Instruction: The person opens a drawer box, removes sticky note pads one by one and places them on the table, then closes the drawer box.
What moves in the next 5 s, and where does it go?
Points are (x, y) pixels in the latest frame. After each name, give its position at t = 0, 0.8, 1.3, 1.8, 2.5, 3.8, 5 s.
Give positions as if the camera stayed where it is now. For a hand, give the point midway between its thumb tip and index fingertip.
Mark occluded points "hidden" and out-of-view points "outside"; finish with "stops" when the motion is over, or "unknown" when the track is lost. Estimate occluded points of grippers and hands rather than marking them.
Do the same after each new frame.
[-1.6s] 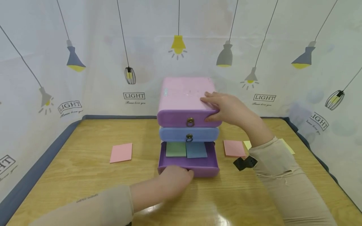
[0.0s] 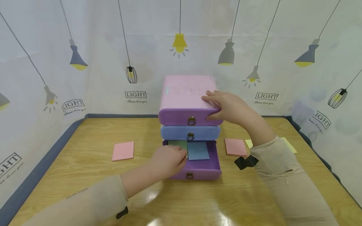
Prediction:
green sticky note pad: (179, 145) (182, 149) (183, 149) (183, 149) (183, 147) (171, 154) (110, 150)
left hand: (183, 157) (178, 154) (179, 152) (181, 151) (182, 150) (170, 157) (108, 153)

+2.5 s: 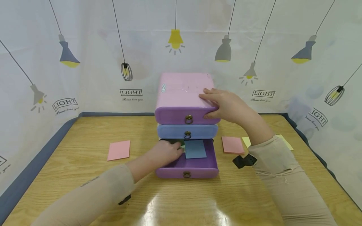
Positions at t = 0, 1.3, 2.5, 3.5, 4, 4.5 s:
green sticky note pad: (180, 146) (168, 155) (104, 151) (104, 148) (116, 144) (122, 143)
pink sticky note pad: (119, 151) (119, 151) (119, 151) (123, 150) (133, 148) (140, 146)
left hand: (179, 149) (166, 156) (102, 153) (116, 155) (125, 152) (131, 150)

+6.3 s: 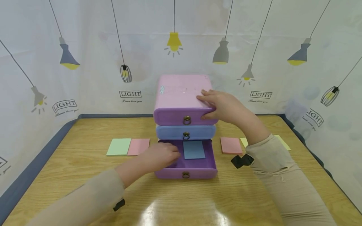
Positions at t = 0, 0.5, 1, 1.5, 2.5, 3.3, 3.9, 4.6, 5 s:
blue sticky note pad: (194, 149) (194, 150) (189, 151) (186, 151) (183, 148) (177, 150) (160, 148) (123, 143) (106, 144)
left hand: (177, 156) (184, 156) (183, 157) (182, 157) (175, 151) (169, 148) (151, 146) (115, 143) (100, 144)

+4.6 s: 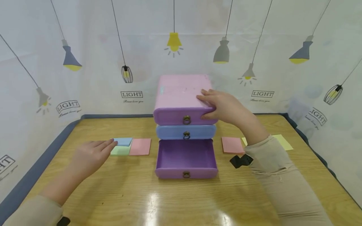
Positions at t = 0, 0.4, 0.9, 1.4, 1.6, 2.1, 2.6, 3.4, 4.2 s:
blue sticky note pad: (122, 142) (107, 143) (99, 144) stops
left hand: (116, 143) (102, 143) (93, 146) (97, 154) (97, 154) (98, 153) (110, 150) (148, 146) (168, 166)

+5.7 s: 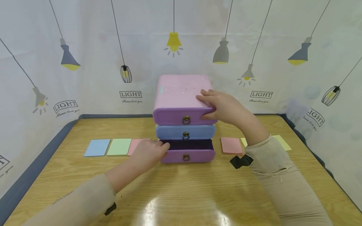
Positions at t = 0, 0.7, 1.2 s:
purple drawer with ring pull: (187, 154) (185, 146) hidden

